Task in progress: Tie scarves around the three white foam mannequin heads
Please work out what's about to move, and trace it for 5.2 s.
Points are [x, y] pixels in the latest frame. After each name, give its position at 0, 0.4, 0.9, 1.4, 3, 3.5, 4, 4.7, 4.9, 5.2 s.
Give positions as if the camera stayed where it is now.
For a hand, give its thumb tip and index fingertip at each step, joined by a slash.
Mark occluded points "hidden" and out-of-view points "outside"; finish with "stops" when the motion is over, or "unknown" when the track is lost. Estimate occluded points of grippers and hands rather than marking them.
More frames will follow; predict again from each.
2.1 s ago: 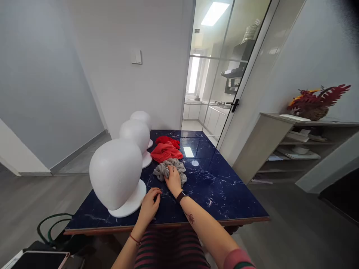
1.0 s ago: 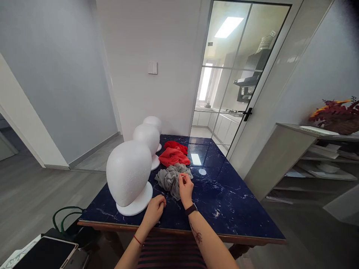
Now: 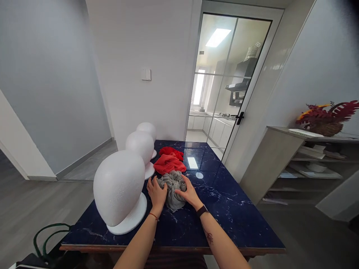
gray scarf: [173, 188] [171, 192] [180, 187] [196, 185] [198, 183] [201, 181] [211, 181] [218, 181] stops
white foam mannequin head: [120, 190] [120, 190] [120, 190] [120, 190] [120, 190] [126, 187] [132, 184] [181, 169] stops
left hand: [163, 183]/[157, 176] [165, 183]/[163, 180] [175, 186]/[173, 182] [179, 203]/[181, 190] [150, 228]/[152, 229] unknown
right hand: [176, 190]/[181, 175] [173, 201]/[175, 177] [190, 180]/[190, 176] [209, 177]/[205, 173] [203, 182]/[202, 179] [207, 181]/[206, 178] [221, 182]/[221, 180] [226, 182]/[227, 181] stops

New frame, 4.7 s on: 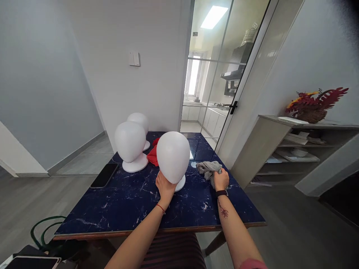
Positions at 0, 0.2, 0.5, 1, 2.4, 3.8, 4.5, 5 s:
gray scarf: [209, 169] [209, 169] [209, 169] [207, 169] [217, 196] [212, 168] [211, 181] [213, 184]
left hand: [178, 179]/[162, 168] [179, 179]/[164, 169] [180, 180]/[164, 168] [178, 179]/[162, 168] [191, 233]/[199, 230] [126, 152]/[123, 155] [146, 154]/[144, 154] [153, 140]/[151, 137]
right hand: [216, 170]/[218, 168] [216, 170]/[217, 168] [215, 170]/[216, 168] [213, 169]/[214, 169] [207, 227]/[201, 213] [223, 123]/[220, 131] [200, 150]/[199, 152] [206, 169]/[204, 168]

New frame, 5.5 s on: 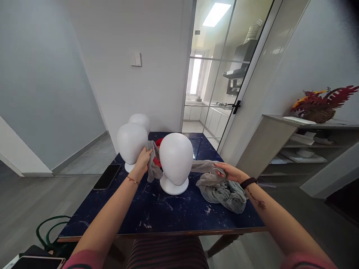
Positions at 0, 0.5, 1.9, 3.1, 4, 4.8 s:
gray scarf: [217, 187] [207, 197] [195, 210] [179, 175] [173, 184] [170, 194]
left hand: [154, 150]/[154, 146] [160, 198]/[159, 191] [177, 203]/[182, 198] [172, 220]/[168, 195] [152, 180]/[152, 180] [154, 168]/[153, 166]

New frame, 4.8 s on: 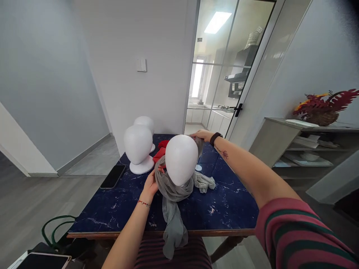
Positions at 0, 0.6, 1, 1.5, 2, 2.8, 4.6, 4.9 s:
left hand: [159, 168]/[158, 166] [162, 170]/[160, 168] [163, 174]/[163, 171] [165, 181]/[160, 175] [167, 200]/[165, 186] [174, 210]/[179, 208] [165, 179]/[159, 177] [172, 216]/[168, 212]
right hand: [187, 136]/[194, 137] [227, 172]/[228, 169] [236, 176]/[236, 180] [205, 228]/[213, 241] [176, 210]/[171, 214] [180, 215]/[172, 221] unknown

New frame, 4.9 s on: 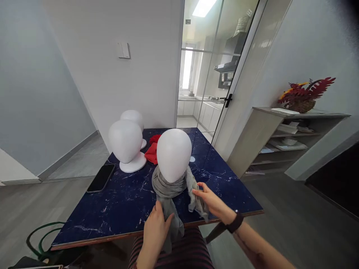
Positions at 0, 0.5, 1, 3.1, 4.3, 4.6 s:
left hand: [167, 213]/[163, 209] [137, 202]/[137, 198] [128, 183]/[130, 177] unknown
right hand: [192, 189]/[195, 186] [190, 189]/[190, 186] [199, 185]/[197, 184] [176, 194]/[175, 189] [177, 188]/[178, 198] [182, 183]/[182, 188]

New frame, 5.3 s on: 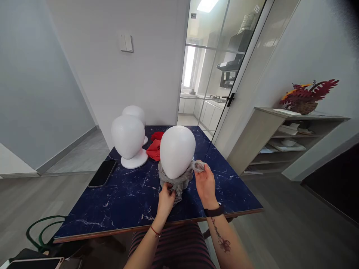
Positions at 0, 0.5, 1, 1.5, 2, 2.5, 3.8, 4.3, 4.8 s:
gray scarf: [176, 184] [178, 186] [177, 187] [177, 185] [177, 185] [176, 187] [205, 157] [204, 148] [204, 147]
white foam mannequin head: [177, 155] [177, 155] [177, 155] [177, 155] [177, 155] [177, 155] [208, 132] [206, 127] [206, 129]
left hand: [174, 191]/[173, 187] [175, 190]/[174, 189] [173, 188]/[173, 189] [177, 183]/[177, 186] [179, 190]/[175, 197] [157, 174]/[157, 169] [198, 148]/[198, 148] [197, 138]/[197, 138] unknown
right hand: [205, 166]/[200, 164] [187, 215]/[187, 211] [185, 180]/[187, 186] [188, 179]/[188, 184] [188, 180]/[185, 184] [196, 170]/[194, 165] [212, 146]/[210, 143] [209, 138]/[207, 138] [218, 149]/[215, 147]

